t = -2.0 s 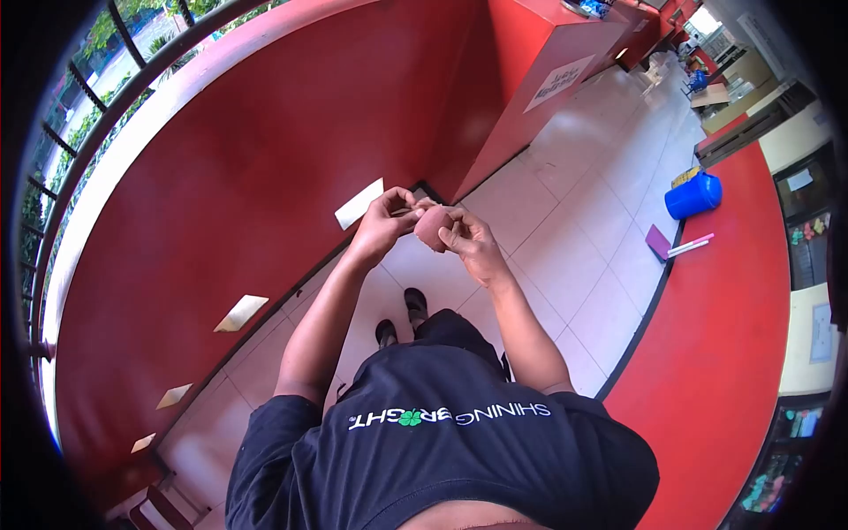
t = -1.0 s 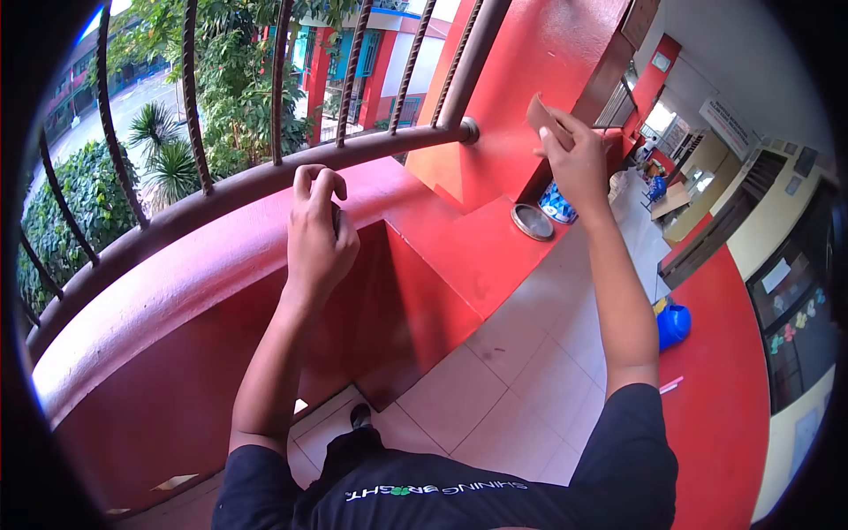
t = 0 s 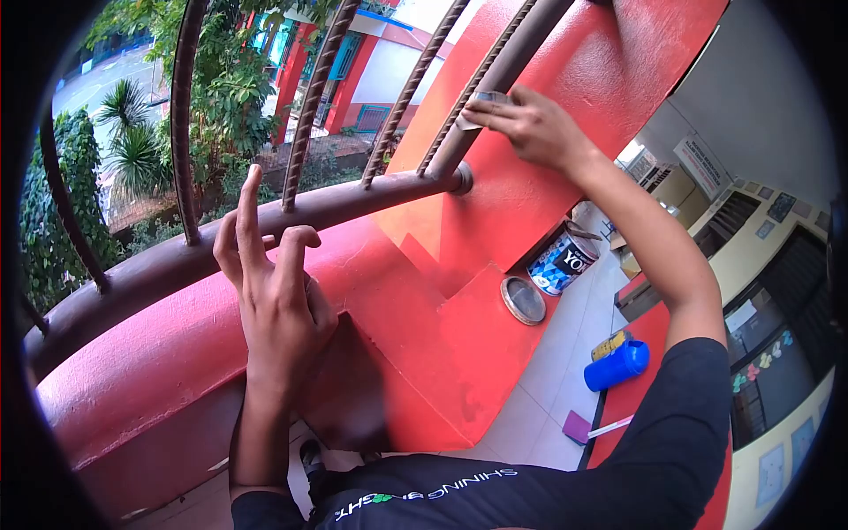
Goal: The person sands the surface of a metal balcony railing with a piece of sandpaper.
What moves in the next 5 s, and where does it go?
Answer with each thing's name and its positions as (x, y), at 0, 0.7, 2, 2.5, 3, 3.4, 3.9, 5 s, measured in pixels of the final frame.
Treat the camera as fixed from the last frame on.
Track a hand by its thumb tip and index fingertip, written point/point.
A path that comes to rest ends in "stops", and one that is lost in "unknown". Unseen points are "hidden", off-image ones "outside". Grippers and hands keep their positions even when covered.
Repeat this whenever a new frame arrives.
reddish-brown sandpaper sheet: (482, 109) (515, 57) (508, 59) (491, 77) (450, 152) (506, 56) (495, 82) (467, 164)
left hand: (282, 277)/(303, 244) (320, 261)/(336, 225) (323, 253)/(339, 228) (326, 257)/(344, 232) (325, 253)/(340, 227) (372, 208)/(397, 171) (380, 201)/(398, 164) (387, 206)/(404, 173)
right hand: (509, 108)/(476, 95) (546, 41)/(515, 29) (505, 107)/(484, 93) (503, 105)/(476, 90) (475, 160)/(446, 155) (518, 86)/(494, 71) (508, 109)/(480, 88) (462, 175)/(454, 165)

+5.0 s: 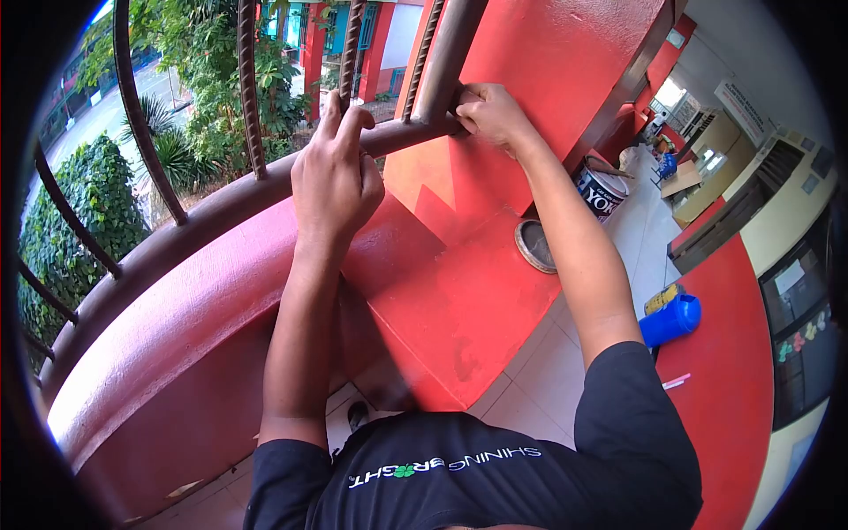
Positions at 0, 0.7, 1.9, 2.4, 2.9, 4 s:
reddish-brown sandpaper sheet: (460, 103) (479, 52) outside outside (479, 40) outside
small folded worn sandpaper: hidden hidden (384, 146) (394, 133) (400, 140) (400, 147)
left hand: (355, 157)/(365, 121) (362, 154)/(367, 127) (368, 116)/(371, 97) (369, 116)/(378, 95) stops
right hand: (456, 115)/(448, 107) (479, 67)/(457, 47) (495, 2)/outside outside (481, 53)/(467, 46) outside

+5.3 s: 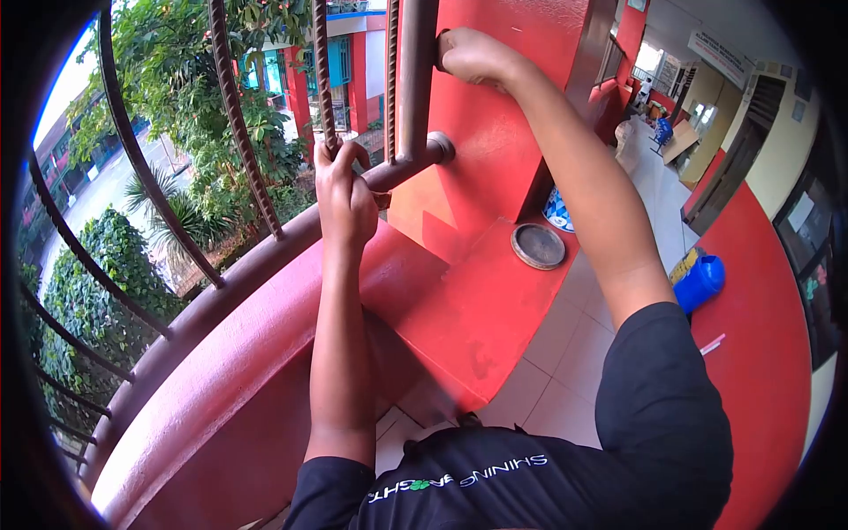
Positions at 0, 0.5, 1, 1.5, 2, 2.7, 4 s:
reddish-brown sandpaper sheet: (440, 50) (460, 129) (483, 242) (499, 358) (512, 487) hidden hidden
small folded worn sandpaper: (380, 200) (376, 200) (373, 200) (369, 199) (429, 512) hidden hidden
left hand: (350, 180)/(359, 162) (493, 287)/(511, 278) (348, 227)/(360, 217) (344, 179)/(356, 165) (417, 502)/(411, 492) unknown
right hand: (454, 67)/(443, 71) (279, 353)/(264, 330) (175, 451)/(154, 438) (522, 380)/(503, 352) (515, 498)/(505, 472) unknown

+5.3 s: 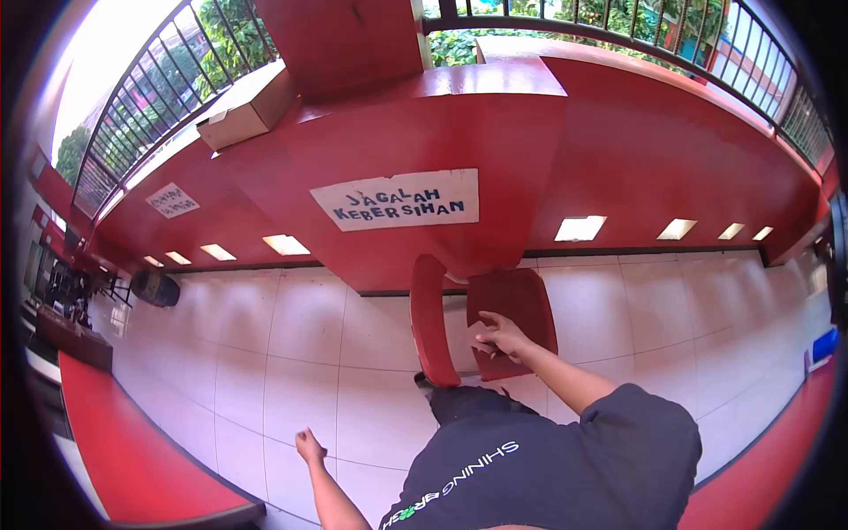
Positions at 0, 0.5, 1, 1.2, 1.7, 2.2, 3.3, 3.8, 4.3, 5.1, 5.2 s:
reddish-brown sandpaper sheet: (480, 337) (474, 299) outside outside hidden hidden hidden outside outside (434, 5) outside
left hand: (306, 427)/(307, 432) (373, 296)/(370, 289) (397, 151)/(396, 144) (403, 147)/(405, 139) (404, 160)/(412, 153) (401, 163)/(410, 155) (395, 83)/(402, 73) (393, 80)/(401, 70) (398, 74)/(404, 64) (400, 83)/(405, 75) (400, 82)/(405, 74)
right hand: (477, 336)/(480, 315) (474, 299)/(481, 296) outside outside outside outside outside outside outside outside outside

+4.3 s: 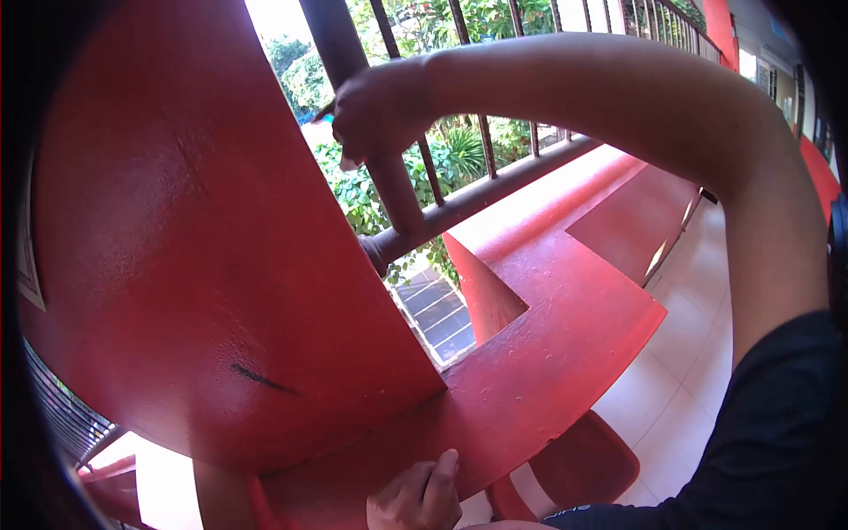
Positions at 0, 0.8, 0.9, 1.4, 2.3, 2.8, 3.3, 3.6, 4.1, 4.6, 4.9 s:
reddish-brown sandpaper sheet: (329, 117) (373, 210) (335, 118) (343, 108) (718, 281) outside outside hidden hidden outside outside
red chair: (572, 470) (572, 470) (572, 470) (572, 470) (572, 470) (565, 487) (555, 499) (521, 527) outside outside outside
left hand: (450, 469)/(454, 452) (450, 465)/(454, 453) (450, 465)/(455, 452) (450, 467)/(456, 453) outside outside outside outside outside outside outside
right hand: (309, 85)/(289, 84) (391, 184)/(377, 184) (394, 180)/(388, 177) (410, 197)/(400, 196) (730, 313)/(722, 295) outside unknown

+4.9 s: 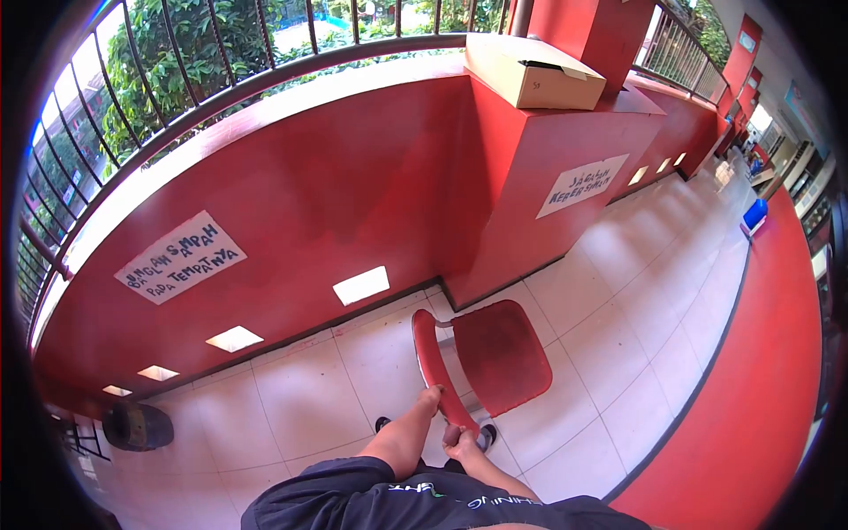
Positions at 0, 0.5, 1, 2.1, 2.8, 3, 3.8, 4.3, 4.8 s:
reddish-brown sandpaper sheet: (452, 435) (379, 429) (595, 141) (686, 177) (675, 127) (671, 120) (623, 137) (563, 113) (591, 98)
small folded worn sandpaper: hidden hidden hidden hidden hidden hidden hidden (544, 110) (520, 81)
red chair: (482, 363) (394, 349) (377, 340) (409, 290) stops
cardboard box: (534, 73) (534, 73) (534, 73) (659, 111) (656, 92) (650, 89) (644, 84) stops
left hand: (443, 385)/(440, 391) (343, 380)/(343, 385) (322, 327)/(307, 332) (655, 114)/(636, 87) (652, 84)/(633, 73) (652, 83)/(628, 74) (629, 146)/(619, 133) (562, 111)/(550, 102) (527, 69)/(513, 58)
right hand: (460, 426)/(454, 420) (372, 405)/(369, 416) (614, 104)/(601, 121) (702, 150)/(695, 152) (683, 107)/(680, 111) (675, 100)/(669, 102) (635, 113)/(630, 127) (571, 114)/(564, 116) (592, 97)/(590, 91)

